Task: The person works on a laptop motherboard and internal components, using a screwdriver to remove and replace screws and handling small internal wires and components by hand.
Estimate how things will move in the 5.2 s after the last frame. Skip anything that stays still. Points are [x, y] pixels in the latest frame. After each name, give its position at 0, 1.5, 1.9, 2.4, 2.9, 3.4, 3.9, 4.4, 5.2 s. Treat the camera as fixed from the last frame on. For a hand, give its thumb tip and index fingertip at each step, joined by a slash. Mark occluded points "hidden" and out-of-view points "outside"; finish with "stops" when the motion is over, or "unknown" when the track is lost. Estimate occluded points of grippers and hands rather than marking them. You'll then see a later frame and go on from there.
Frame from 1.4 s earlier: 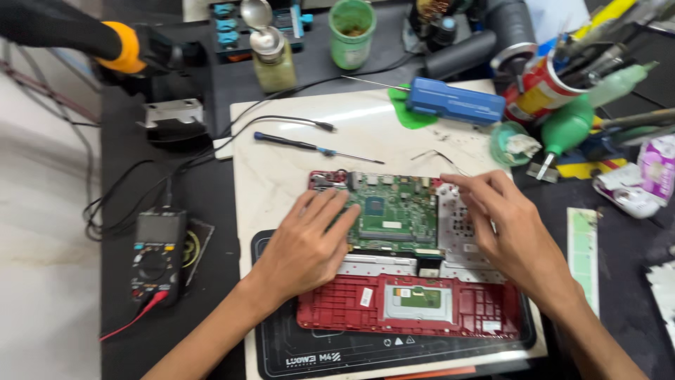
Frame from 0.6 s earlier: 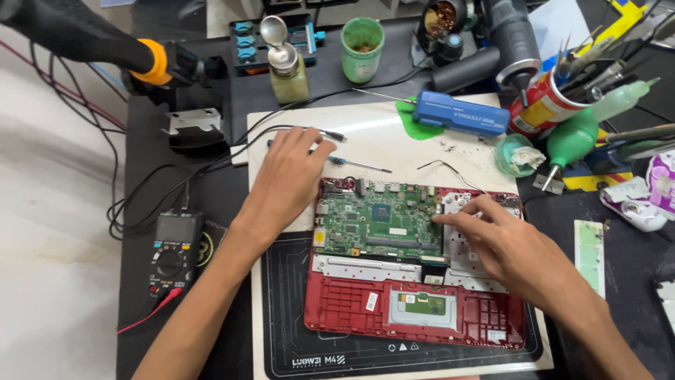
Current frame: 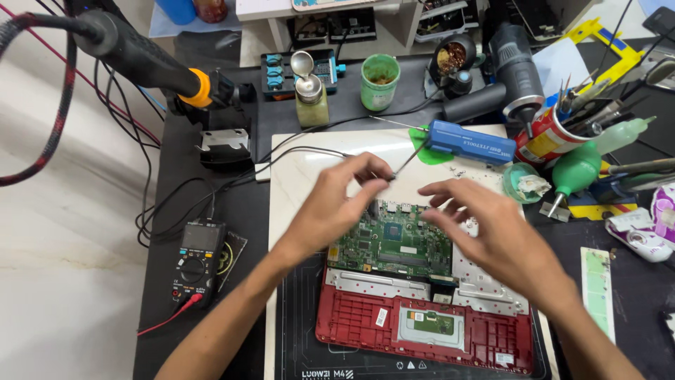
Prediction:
black and blue screwdriver: [384, 183] [500, 175] [505, 195] [505, 197] [521, 178] [446, 177] [338, 185] [326, 183] [327, 179]
left hand: [384, 186]/[388, 178] [375, 166]/[384, 165] [381, 175]/[392, 180] [388, 180]/[399, 188] [404, 198]/[416, 192] [339, 233]/[336, 217] [342, 264]/[332, 234] stops
right hand: [427, 217]/[426, 193] [522, 181]/[557, 156] [565, 201]/[591, 196] [547, 197]/[577, 194] [560, 172]/[601, 141] [473, 173]/[514, 147] [354, 189]/[363, 164] [342, 193]/[348, 164] [339, 185]/[350, 159]

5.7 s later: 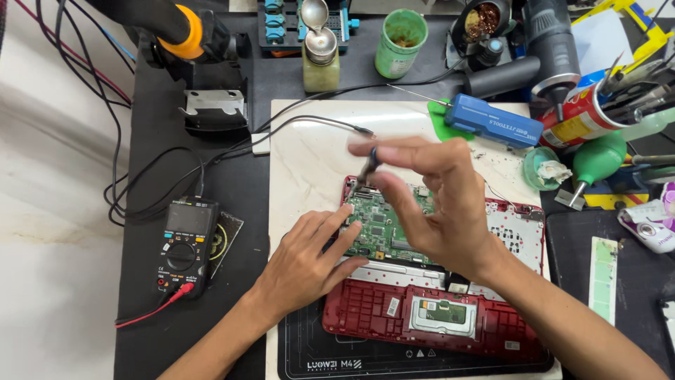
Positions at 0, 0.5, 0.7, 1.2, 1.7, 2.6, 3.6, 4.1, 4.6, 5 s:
black and blue screwdriver: [366, 171] [451, 155] [499, 145] outside [649, 183] [588, 309] stops
left hand: [364, 263]/[356, 223] [372, 268]/[370, 228] [399, 289]/[395, 243] [463, 281]/[462, 231] [467, 286]/[467, 233] [431, 225]/[437, 195] [399, 192]/[376, 150] [373, 334]/[386, 353] [365, 331]/[384, 333] [369, 331]/[386, 335]
right hand: [377, 190]/[399, 158] [367, 195]/[398, 164] [470, 134]/[539, 92] [640, 166]/[672, 120] [618, 197]/[625, 161] [564, 226]/[576, 209] [552, 224]/[548, 212] [522, 219]/[515, 197] [465, 190]/[461, 183] [465, 234]/[480, 196]

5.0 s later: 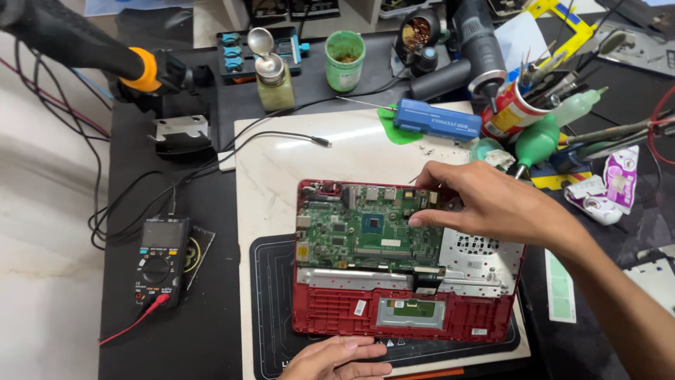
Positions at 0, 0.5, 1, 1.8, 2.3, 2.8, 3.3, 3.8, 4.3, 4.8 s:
red laptop chassis with green motherboard: [407, 262] [429, 201] [355, 242] [368, 219] [368, 216] [385, 200] stops
metal tweezers: hidden hidden hidden hidden hidden hidden hidden [412, 277] [396, 333] [380, 324]
thin black and white antenna wires: hidden hidden [359, 347] [338, 297] [338, 297] [338, 297] [338, 297] [338, 297] [338, 297] [335, 279]
left hand: [346, 339]/[367, 342] [355, 303]/[341, 270] [339, 162]/[338, 155] [371, 152]/[372, 139] [378, 162]/[382, 145] [301, 217]/[308, 207] [298, 272]/[305, 256] [306, 279]/[307, 275] [308, 283]/[310, 277] [307, 280]/[314, 273]
right hand: [409, 225]/[423, 191] [496, 191]/[497, 161] [428, 307]/[413, 284] [406, 289]/[388, 293] [485, 203]/[484, 196] unknown

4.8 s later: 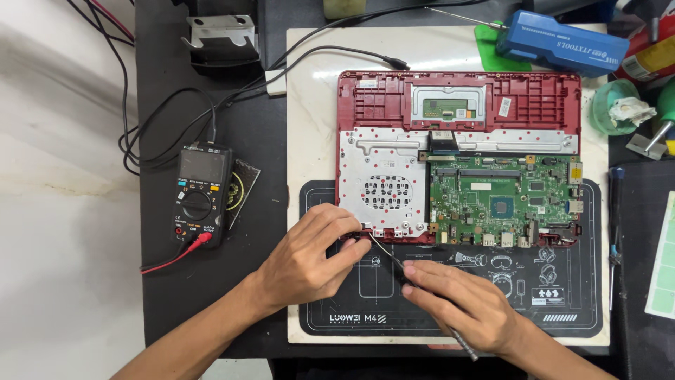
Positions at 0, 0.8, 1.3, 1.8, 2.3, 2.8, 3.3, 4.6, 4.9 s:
metal tweezers: [432, 306] [469, 259] [467, 254] [449, 271] [443, 272] [457, 266] [475, 260] [430, 315] [456, 270]
thin black and white antenna wires: [388, 254] [402, 260] [404, 253] [389, 280] [379, 283] [387, 277] [409, 251] [391, 258] [400, 255]
left hand: [353, 246]/[362, 241] [351, 249]/[374, 239] [348, 251]/[373, 240] [347, 257]/[367, 239] [345, 257]/[363, 238] [343, 259]/[366, 238] [344, 257]/[368, 240] [340, 261]/[365, 242] [341, 263]/[366, 244]
right hand: [417, 295]/[413, 281] [438, 262]/[441, 249] [438, 257]/[441, 243] [422, 279]/[422, 266] [417, 283]/[417, 270] [428, 273]/[430, 259] [445, 257]/[449, 249] [409, 294]/[404, 281] [424, 268]/[426, 254]

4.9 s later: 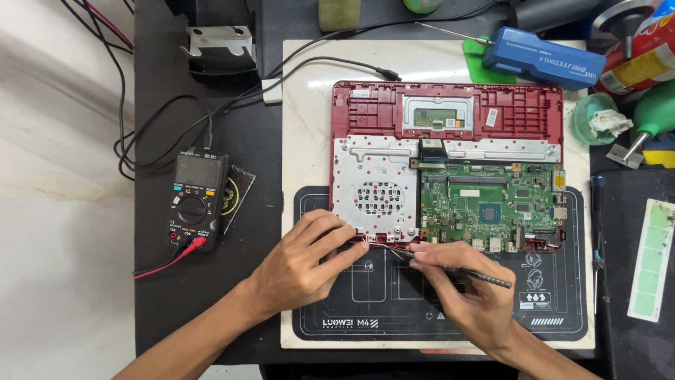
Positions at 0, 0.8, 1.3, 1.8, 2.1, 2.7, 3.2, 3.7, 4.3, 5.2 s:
metal tweezers: [451, 267] [454, 253] [447, 287] [444, 295] [432, 306] [480, 263] [454, 264] [453, 265] [404, 244] [398, 248]
thin black and white antenna wires: [397, 253] [400, 250] [397, 246] [396, 250] [383, 263] [391, 268] [357, 272] [333, 269] [390, 240] [404, 247]
left hand: [338, 262]/[362, 243] [340, 256]/[361, 237] [345, 261]/[363, 236] [340, 259]/[362, 239] [351, 260]/[362, 241] [371, 266]/[382, 250] [353, 268]/[356, 255] [350, 254]/[355, 242] [368, 246]/[363, 233] [339, 250]/[349, 233]
right hand: [421, 265]/[422, 252] [423, 257]/[424, 244] [427, 274]/[415, 269] [427, 286]/[412, 279] [414, 298]/[404, 286] [444, 261]/[456, 251] [423, 271]/[437, 254] [422, 270]/[435, 255] [387, 256]/[392, 233] [387, 254]/[395, 234]

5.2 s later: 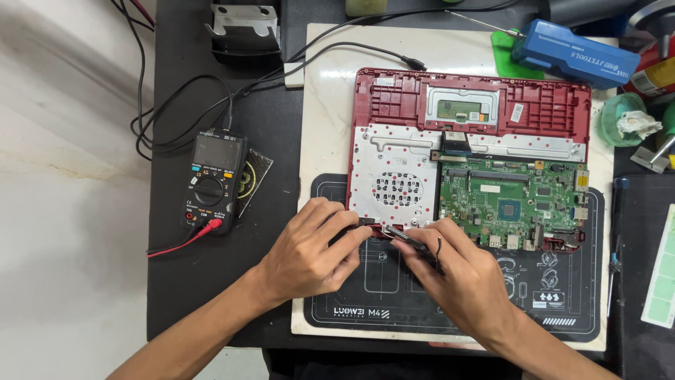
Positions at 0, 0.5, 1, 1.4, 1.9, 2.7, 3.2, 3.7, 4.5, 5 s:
metal tweezers: [413, 246] [407, 250] [412, 239] [405, 243] [423, 251] [447, 266] [444, 263] [448, 259] [442, 249] [460, 268]
thin black and white antenna wires: [420, 245] [414, 251] [417, 244] [405, 239] [407, 240] [407, 240] [407, 241] [406, 239] [410, 239] [414, 243]
right hand: [402, 251]/[411, 231] [391, 257]/[399, 238] [401, 247]/[409, 233] [400, 249]/[406, 233] [419, 269]/[432, 232] [438, 269]/[446, 258] [432, 262]/[440, 253] [434, 261]/[443, 248] [429, 255]/[436, 239] [443, 267]/[452, 255]

